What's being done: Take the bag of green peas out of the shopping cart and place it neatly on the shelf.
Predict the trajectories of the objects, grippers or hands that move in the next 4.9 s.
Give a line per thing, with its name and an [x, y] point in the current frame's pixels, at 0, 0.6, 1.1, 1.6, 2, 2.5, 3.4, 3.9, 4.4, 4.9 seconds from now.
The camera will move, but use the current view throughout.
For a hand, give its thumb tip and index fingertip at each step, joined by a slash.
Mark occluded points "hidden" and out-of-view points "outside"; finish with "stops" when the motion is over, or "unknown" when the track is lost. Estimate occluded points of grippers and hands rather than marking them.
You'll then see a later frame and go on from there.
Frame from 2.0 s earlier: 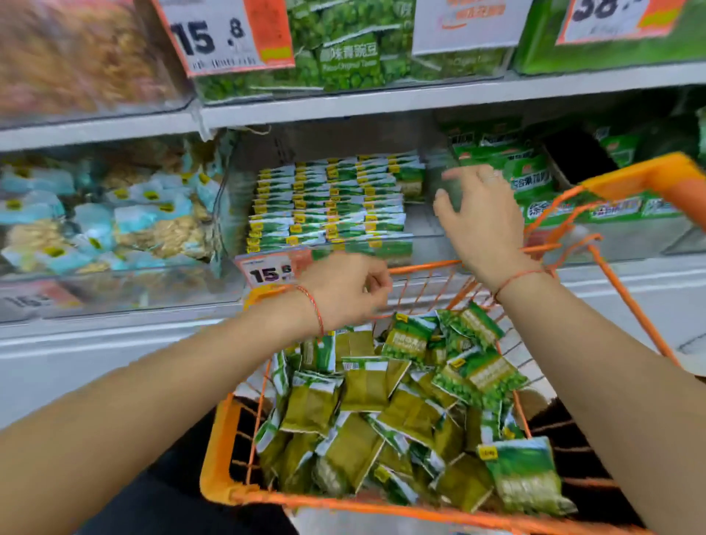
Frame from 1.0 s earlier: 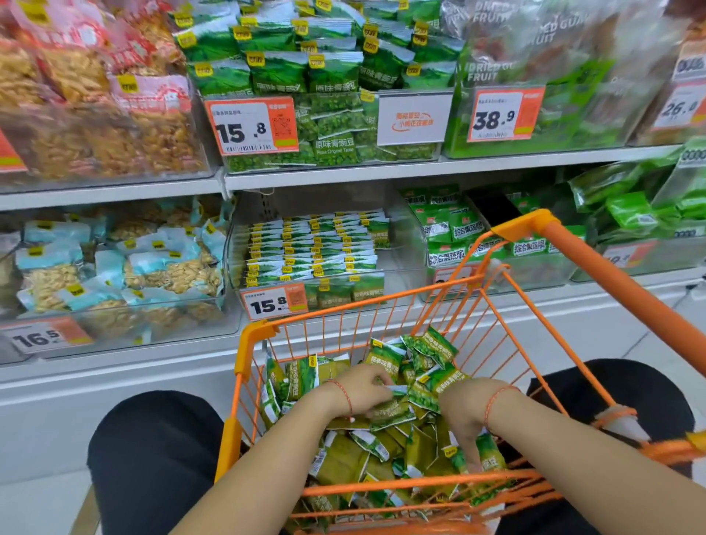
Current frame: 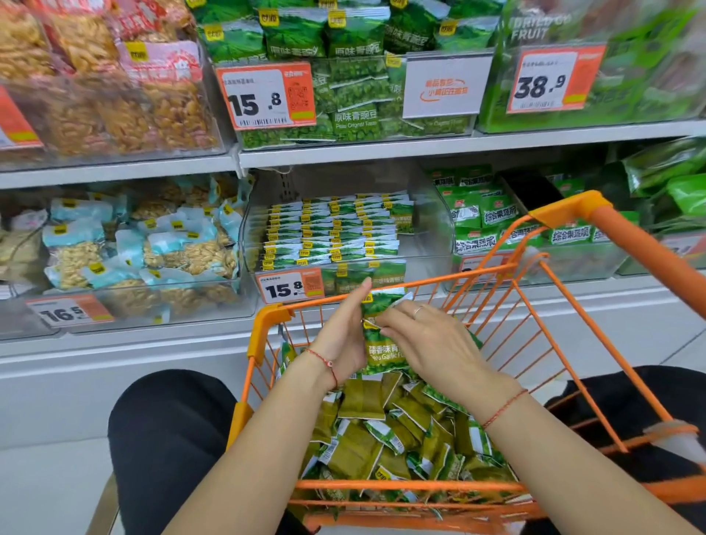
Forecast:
bunch of green pea packets: [382, 331] [391, 318] [399, 325] [407, 332] [402, 312] [407, 302] [405, 299] [386, 263] [387, 200] [407, 216]
left hand: [369, 277]/[374, 293] [388, 318]/[368, 300] [393, 292]/[393, 303] [412, 364]/[418, 328] [412, 327]/[404, 317] [402, 323]/[379, 292] [395, 299]/[386, 327] [385, 280]/[396, 238] [401, 201]/[383, 198] [414, 220]/[396, 206]
right hand: [384, 325]/[381, 325] [413, 299]/[408, 303] [407, 301]/[406, 309] [402, 307]/[404, 310] [404, 288]/[415, 284] [400, 301]/[425, 292] [390, 313]/[418, 272] [386, 267]/[371, 240] [452, 198]/[452, 191] [431, 216]/[444, 209]

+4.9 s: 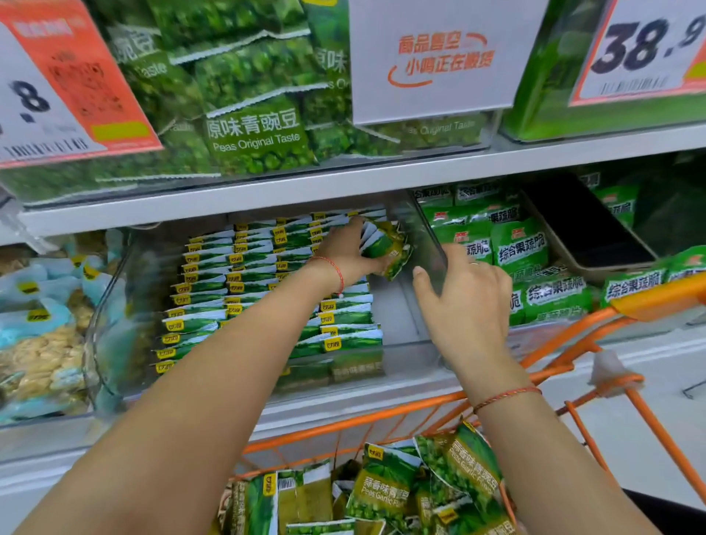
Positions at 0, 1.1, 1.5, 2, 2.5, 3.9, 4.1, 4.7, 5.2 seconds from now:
bunch of green pea packets: [385, 247] [384, 268] [385, 277] stops
bunch of green pea packets: hidden hidden outside [427, 498] [424, 485] outside outside outside [351, 534]
left hand: [395, 257]/[368, 232] [379, 256]/[355, 218] [341, 476]/[339, 477] [406, 510]/[370, 459] [396, 496]/[383, 474] [340, 526]/[340, 472] [345, 528]/[332, 451] outside/[317, 460] [309, 493]/[339, 468]
right hand: [420, 264]/[440, 250] [416, 268]/[442, 250] [409, 303]/[412, 273] [460, 469]/[474, 471] [421, 482]/[478, 441] outside/[353, 462] outside/[397, 438] [436, 491]/[412, 431] [390, 520]/[406, 444]

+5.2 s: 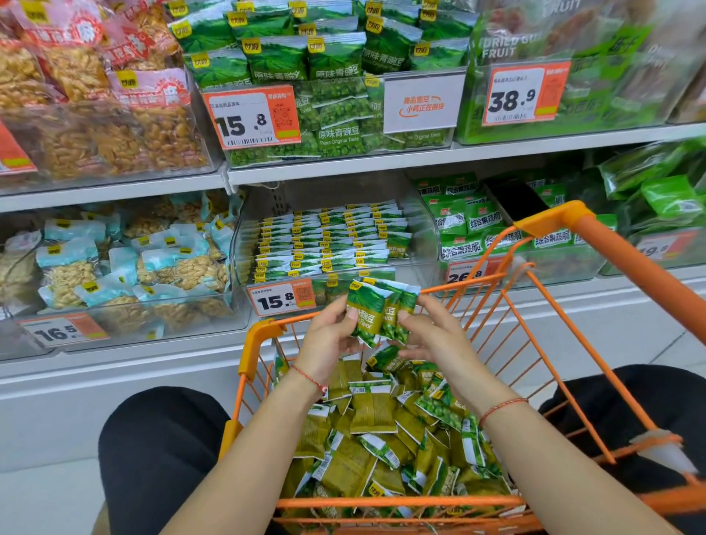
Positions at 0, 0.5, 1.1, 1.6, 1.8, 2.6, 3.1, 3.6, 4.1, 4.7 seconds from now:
bunch of green pea packets: [381, 310] [392, 311] [396, 322] [383, 315] [382, 315] [387, 291] [385, 232] [396, 228] [404, 240] [406, 253]
left hand: [358, 310]/[372, 301] [373, 312]/[379, 324] [377, 325]/[370, 296] [357, 310]/[362, 297] [357, 307]/[356, 294] [382, 294]/[388, 259] [385, 237]/[386, 233] [395, 237]/[387, 224] [401, 249]/[393, 226] [407, 254]/[394, 230]
right hand: [399, 310]/[407, 288] [372, 330]/[395, 300] [385, 313]/[395, 301] [390, 327]/[391, 295] [388, 323]/[394, 291] [378, 288]/[385, 261] [389, 197]/[402, 190] [424, 216]/[430, 217] [423, 228]/[430, 216] [422, 228]/[431, 216]

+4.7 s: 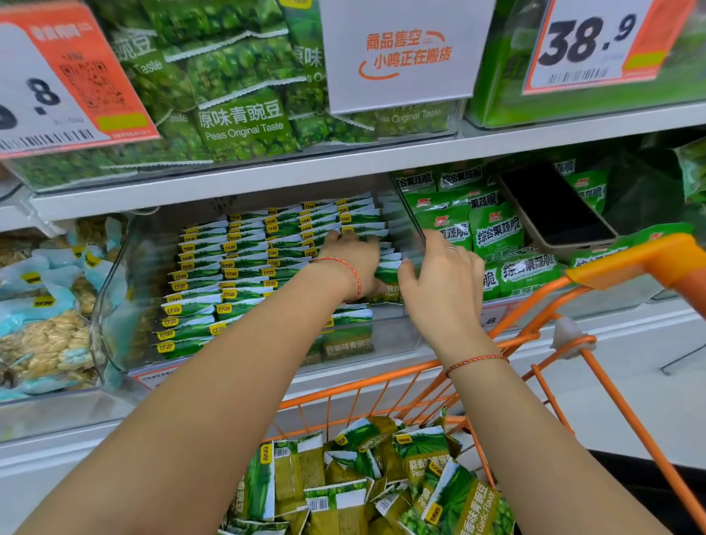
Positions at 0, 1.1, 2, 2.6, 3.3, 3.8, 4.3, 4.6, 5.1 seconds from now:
bunch of green pea packets: hidden hidden hidden [352, 473] [323, 470] [320, 472] [322, 533] [351, 483] [330, 478]
left hand: [388, 282]/[369, 243] [357, 285]/[355, 254] [350, 533]/[339, 466] [335, 485]/[324, 436] [298, 488]/[297, 406] [294, 488]/[305, 443] outside/[339, 434] [340, 504]/[308, 498] [333, 480]/[317, 408]
right hand: [409, 254]/[423, 232] [401, 252]/[431, 208] outside/[444, 484] outside/[395, 425] [328, 519]/[380, 394] [354, 521]/[368, 423] [332, 507]/[357, 414] [424, 452]/[430, 388] [361, 473]/[359, 413]

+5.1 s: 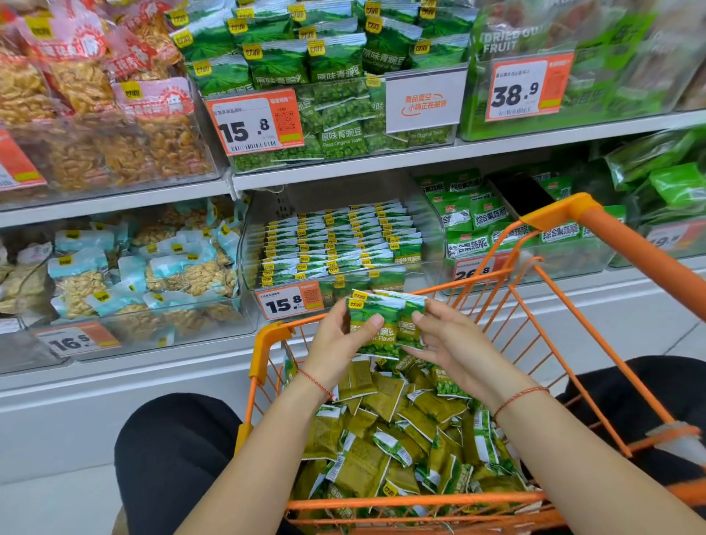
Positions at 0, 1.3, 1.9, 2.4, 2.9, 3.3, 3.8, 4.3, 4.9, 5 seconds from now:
bunch of green pea packets: [385, 323] [398, 274] [405, 228] [418, 253] [419, 260] [420, 260] [413, 257] stops
green pea packet: [450, 383] [450, 383] [450, 383] [450, 383] [450, 383] [450, 383] [450, 383] [453, 373] [442, 412] [435, 402]
left hand: [389, 310]/[376, 289] [404, 293]/[398, 268] [418, 233]/[394, 219] [411, 265]/[406, 248] [406, 261]/[406, 250] [416, 262]/[407, 246] [443, 337]/[429, 351] [453, 373]/[431, 358] [431, 412]/[432, 380] [418, 400]/[433, 371]
right hand: [403, 314]/[399, 296] [398, 274]/[390, 268] [443, 201]/[445, 206] [441, 203]/[435, 218] [442, 204]/[436, 222] [439, 207]/[438, 214] [441, 208]/[438, 211] [442, 210]/[437, 213] [446, 208]/[438, 223] [446, 208]/[439, 223]

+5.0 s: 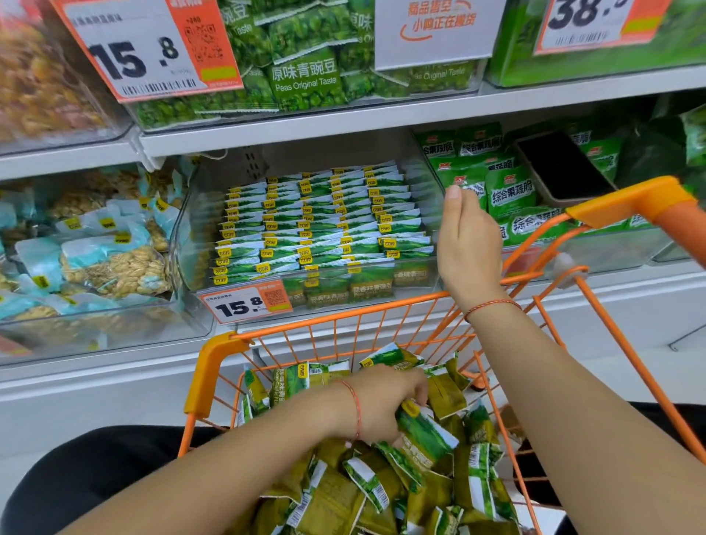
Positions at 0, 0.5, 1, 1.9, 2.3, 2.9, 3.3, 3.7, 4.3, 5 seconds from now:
green pea packet: [425, 436] [409, 220] [417, 264] [415, 269] [415, 269] [415, 269] [415, 269] [415, 269] [415, 269] hidden
bunch of green pea packets: hidden hidden hidden hidden hidden hidden [387, 368] [382, 378] [380, 358] [410, 316]
left hand: [403, 440]/[424, 399] [401, 226]/[388, 227] [415, 269]/[399, 264] [395, 211]/[387, 203] [415, 236]/[411, 205] [310, 464]/[300, 415] [298, 483]/[289, 427] [336, 352]/[338, 328] [368, 387]/[379, 334] [331, 429]/[339, 370]
right hand: [458, 189]/[445, 205] [459, 189]/[445, 206] [458, 189]/[445, 205] [458, 190]/[442, 205] [452, 192]/[443, 189] [332, 389]/[350, 371] [395, 473]/[389, 379] [386, 397]/[385, 362] [389, 341]/[370, 349] [410, 322]/[404, 318]

